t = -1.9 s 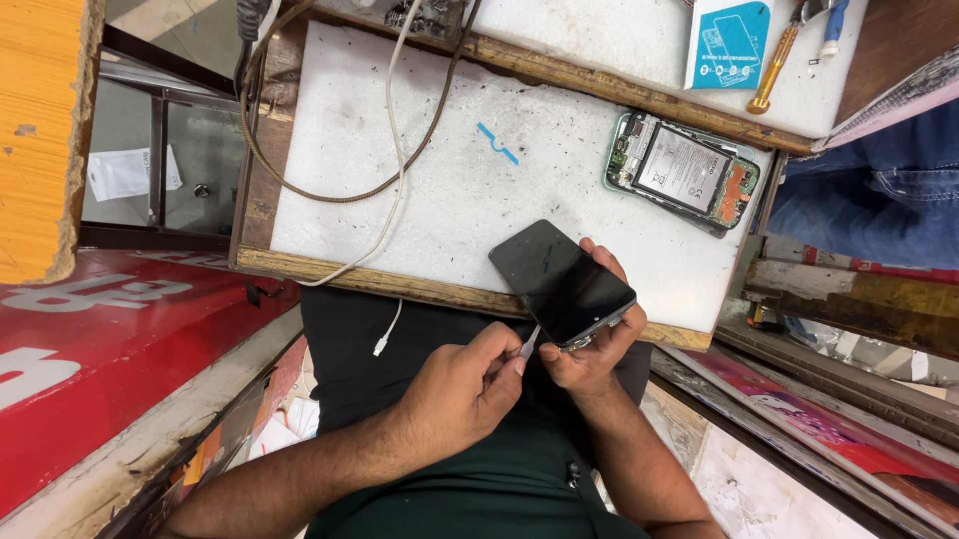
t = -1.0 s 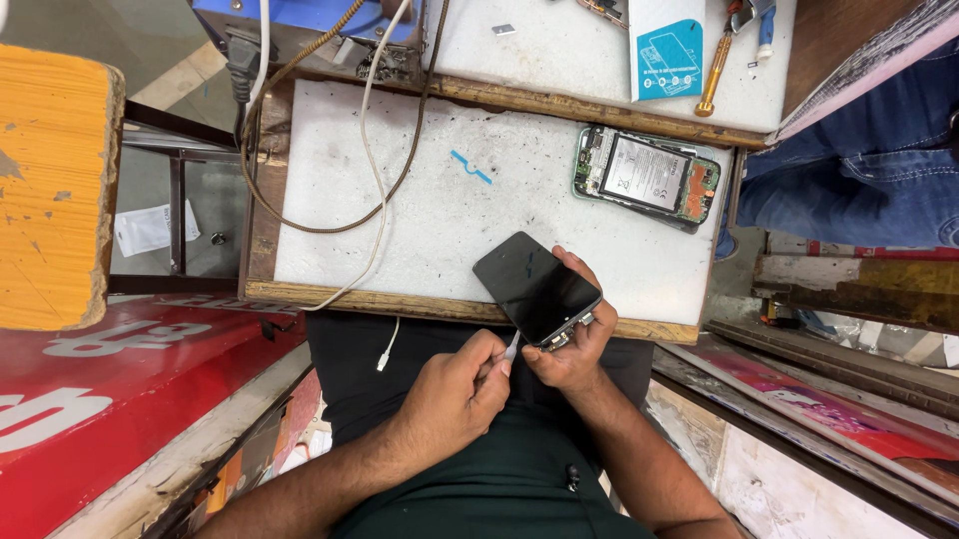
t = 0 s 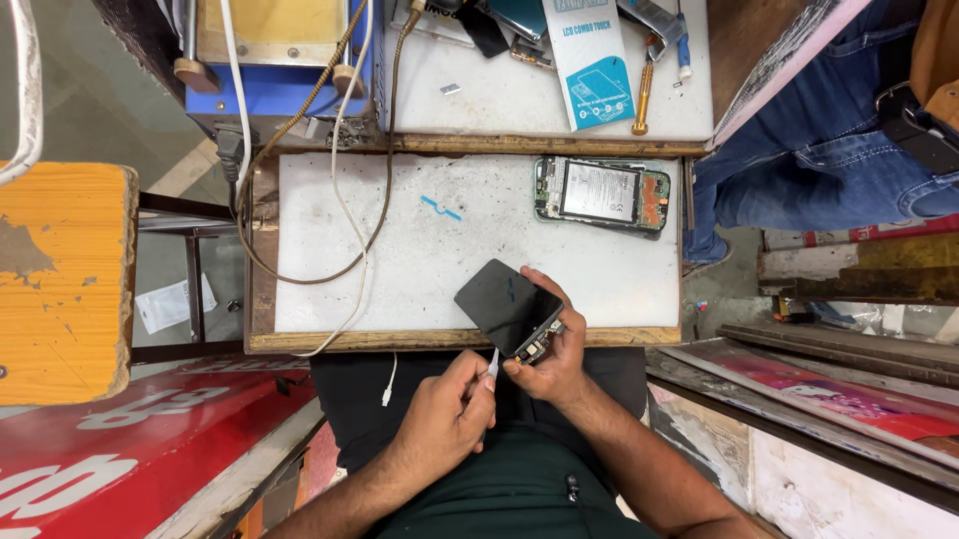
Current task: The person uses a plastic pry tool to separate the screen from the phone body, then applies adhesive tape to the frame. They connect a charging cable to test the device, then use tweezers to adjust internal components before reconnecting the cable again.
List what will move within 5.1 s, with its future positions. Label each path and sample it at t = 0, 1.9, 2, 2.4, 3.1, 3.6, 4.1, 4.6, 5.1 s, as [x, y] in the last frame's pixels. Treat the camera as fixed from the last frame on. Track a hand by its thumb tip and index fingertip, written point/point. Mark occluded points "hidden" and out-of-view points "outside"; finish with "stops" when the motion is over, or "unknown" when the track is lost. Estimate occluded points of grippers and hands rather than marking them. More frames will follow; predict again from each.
black smartphone with exposed back and yellow-edged battery: [509, 310] [517, 313] [517, 313] [516, 311] [481, 236] [496, 259] [513, 273] [523, 272] [528, 224]
flat silver tweezers used as a pry tool: [490, 373] [497, 378] [497, 378] [496, 377] [450, 220] hidden hidden hidden [502, 224]
left hand: [493, 384]/[488, 390] [500, 390]/[496, 394] [500, 390]/[496, 394] [496, 388]/[489, 392] [474, 271]/[472, 250] [488, 279]/[498, 268] [505, 299]/[498, 287] [511, 295]/[504, 277] [515, 266]/[508, 242]
right hand: [507, 367]/[541, 290] [514, 374]/[557, 303] [515, 374]/[557, 303] [514, 371]/[558, 301] [472, 281]/[511, 204] [535, 238]/[538, 176] [544, 246]/[568, 188] [541, 252]/[573, 184] [517, 250]/[558, 216]

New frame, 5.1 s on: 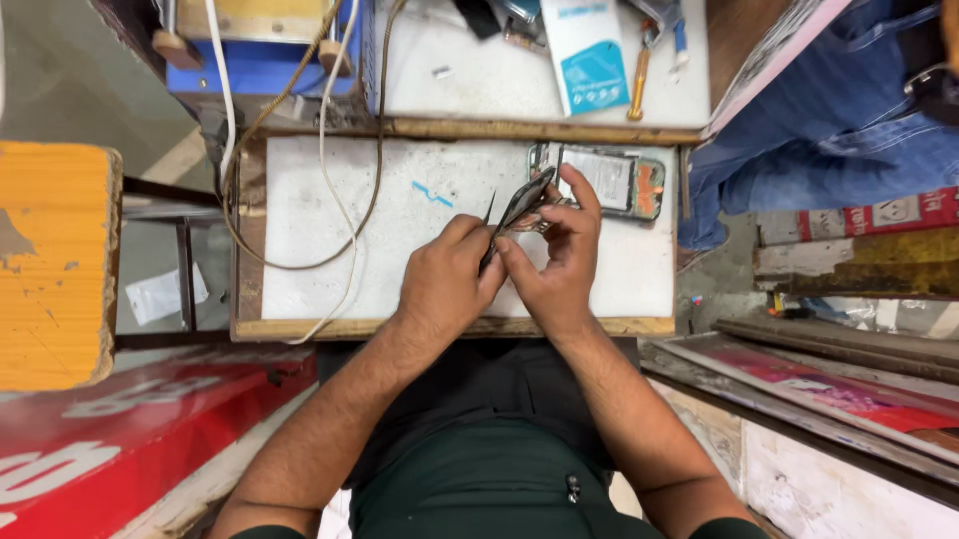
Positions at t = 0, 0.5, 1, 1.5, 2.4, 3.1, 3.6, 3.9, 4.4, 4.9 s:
black smartphone with exposed back and yellow-edged battery: [514, 214] [536, 255] [518, 273] [530, 269] [529, 277] stops
flat silver tweezers used as a pry tool: [489, 214] [496, 248] [431, 369] [485, 323] [479, 334] [458, 353] [473, 355] [483, 373] [487, 335] [488, 322]
left hand: [501, 256]/[494, 233] [507, 292]/[505, 251] [427, 345]/[451, 311] [469, 345]/[476, 307] [475, 338]/[485, 314] [458, 406]/[484, 329] [471, 389]/[494, 349] [465, 428]/[501, 364] [484, 372]/[496, 334] [490, 363]/[492, 325]
right hand: [503, 240]/[544, 206] [524, 284]/[551, 268] [520, 307]/[532, 284] [542, 300]/[559, 276] [525, 298]/[547, 296] [516, 300]/[537, 291] stops

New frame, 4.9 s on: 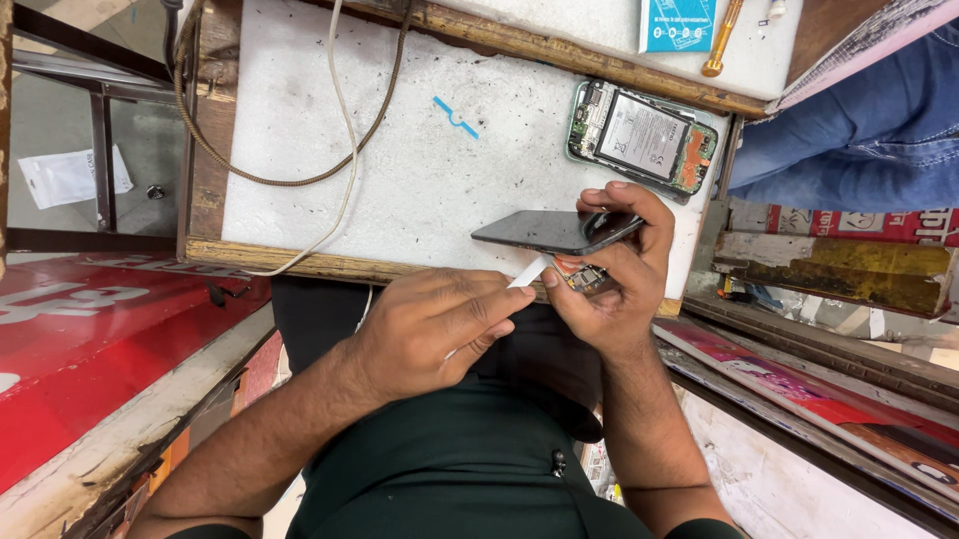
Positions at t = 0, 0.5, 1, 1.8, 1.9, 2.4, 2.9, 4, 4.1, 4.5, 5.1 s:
black smartphone with exposed back and yellow-edged battery: [556, 232] [555, 234] [557, 234] [558, 236] [558, 236] [564, 258] [564, 265] stops
flat silver tweezers used as a pry tool: [517, 284] [521, 277] [525, 283] [524, 284] [524, 284] [542, 318] [543, 325] stops
left hand: [510, 330]/[525, 290] [511, 326]/[521, 290] [524, 334]/[529, 295] [516, 337]/[530, 296] [516, 339]/[531, 297] [539, 379]/[548, 331] [539, 385]/[546, 337] stops
right hand: [544, 264]/[562, 258] [548, 266]/[560, 258] [548, 266]/[560, 255] [549, 267]/[563, 256] [551, 267]/[564, 255] [563, 299]/[578, 283] [561, 313]/[597, 291] [561, 314]/[580, 291] stops

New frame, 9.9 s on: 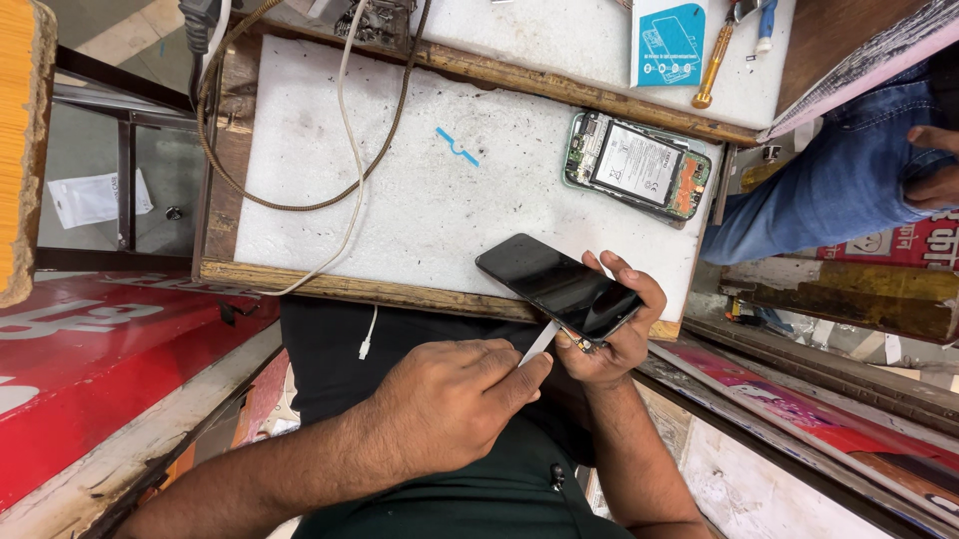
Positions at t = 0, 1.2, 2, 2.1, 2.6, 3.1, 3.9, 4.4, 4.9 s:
black smartphone with exposed back and yellow-edged battery: [557, 287] [559, 283] [546, 255] [546, 229] [539, 209] [568, 234] [551, 230] [550, 229] [628, 268]
flat silver tweezers used as a pry tool: [536, 347] [543, 366] [473, 180] [472, 192] stops
left hand: [534, 398]/[540, 358] [521, 410]/[541, 373] [474, 261]/[491, 219] [489, 271]/[502, 224] [503, 239]/[507, 205] [524, 271]/[533, 234] [519, 250]/[529, 225] [520, 251]/[527, 221] [599, 340]/[612, 295]
right hand: [556, 332]/[577, 312] [560, 329]/[572, 309] [532, 288]/[553, 279] [527, 261]/[547, 245] [649, 204]/[661, 172] [617, 223]/[565, 250] [604, 217]/[619, 174] [588, 219]/[612, 172] [654, 235]/[628, 207]

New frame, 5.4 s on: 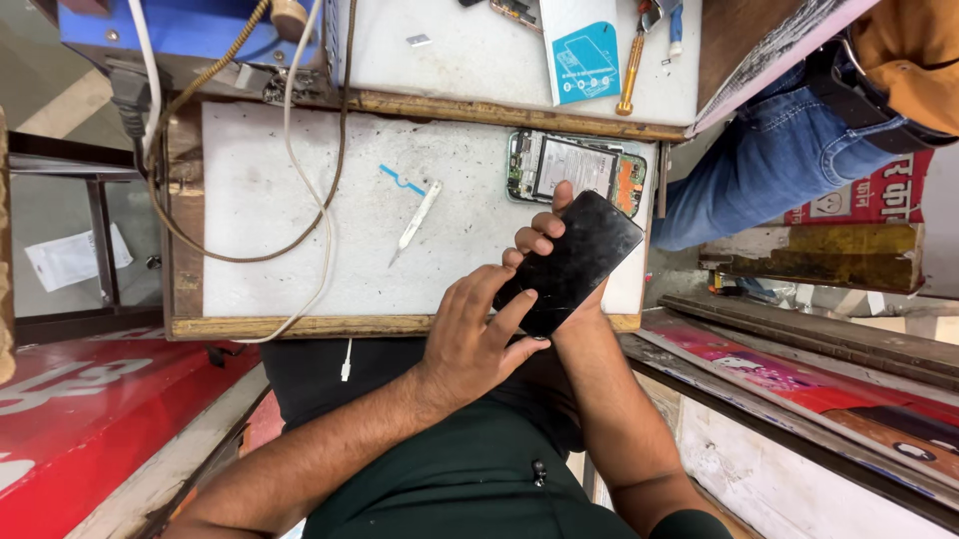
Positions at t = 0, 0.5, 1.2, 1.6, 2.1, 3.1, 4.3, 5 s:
black smartphone with exposed back and yellow-edged battery: [569, 264] [529, 229] [525, 214] [527, 221] [517, 231] [518, 232] [520, 233] [525, 244]
left hand: [543, 346]/[534, 294] [485, 298]/[496, 256] [535, 237]/[544, 217] [536, 233]/[543, 217] [511, 236]/[526, 210] [513, 238]/[533, 212] [514, 250]/[533, 221] [514, 264]/[531, 240]
right hand: [600, 219]/[564, 191] [586, 191]/[554, 167] [584, 198]/[550, 148] [587, 202]/[546, 147] [592, 203]/[543, 153] [596, 209]/[542, 153] [594, 207]/[542, 156] [538, 252]/[540, 174]

